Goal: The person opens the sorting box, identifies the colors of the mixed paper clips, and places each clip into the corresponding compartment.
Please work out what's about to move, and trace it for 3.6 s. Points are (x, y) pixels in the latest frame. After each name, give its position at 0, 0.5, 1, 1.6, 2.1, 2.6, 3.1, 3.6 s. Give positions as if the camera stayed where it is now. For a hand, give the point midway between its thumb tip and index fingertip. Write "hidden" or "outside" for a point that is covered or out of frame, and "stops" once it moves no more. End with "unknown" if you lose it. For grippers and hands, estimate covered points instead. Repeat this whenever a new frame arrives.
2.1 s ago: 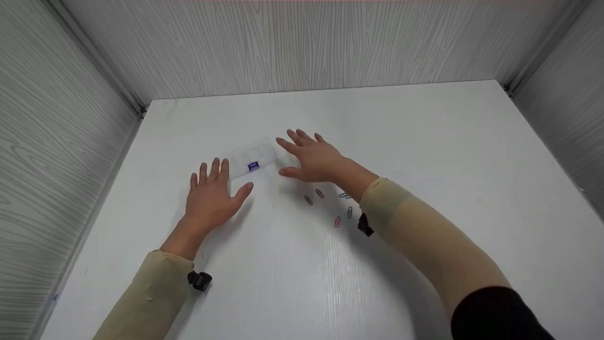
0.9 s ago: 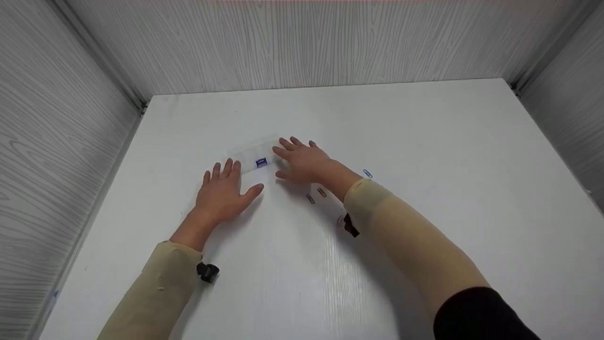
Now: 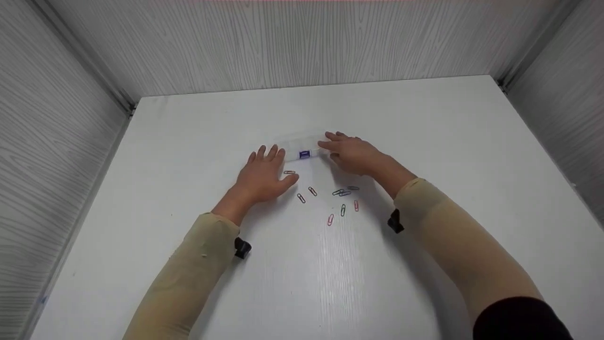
clear plastic sorting box with blue latch: (302, 146) (322, 146) (331, 148) (336, 148) stops
left hand: (285, 158) (305, 157) (313, 157) unknown
right hand: (320, 146) (341, 145) (350, 149) (354, 149) (356, 145) (353, 139) stops

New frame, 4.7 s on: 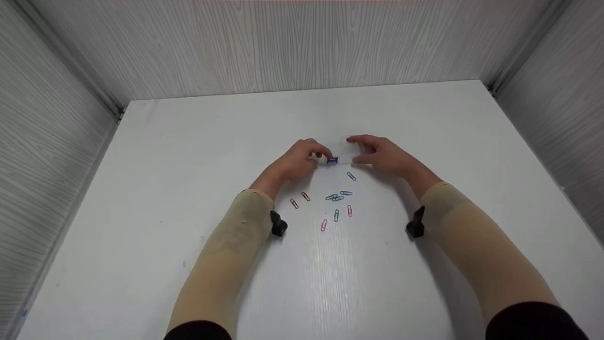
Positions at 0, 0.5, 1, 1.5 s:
left hand: (320, 155) (319, 156) (320, 152) (310, 145)

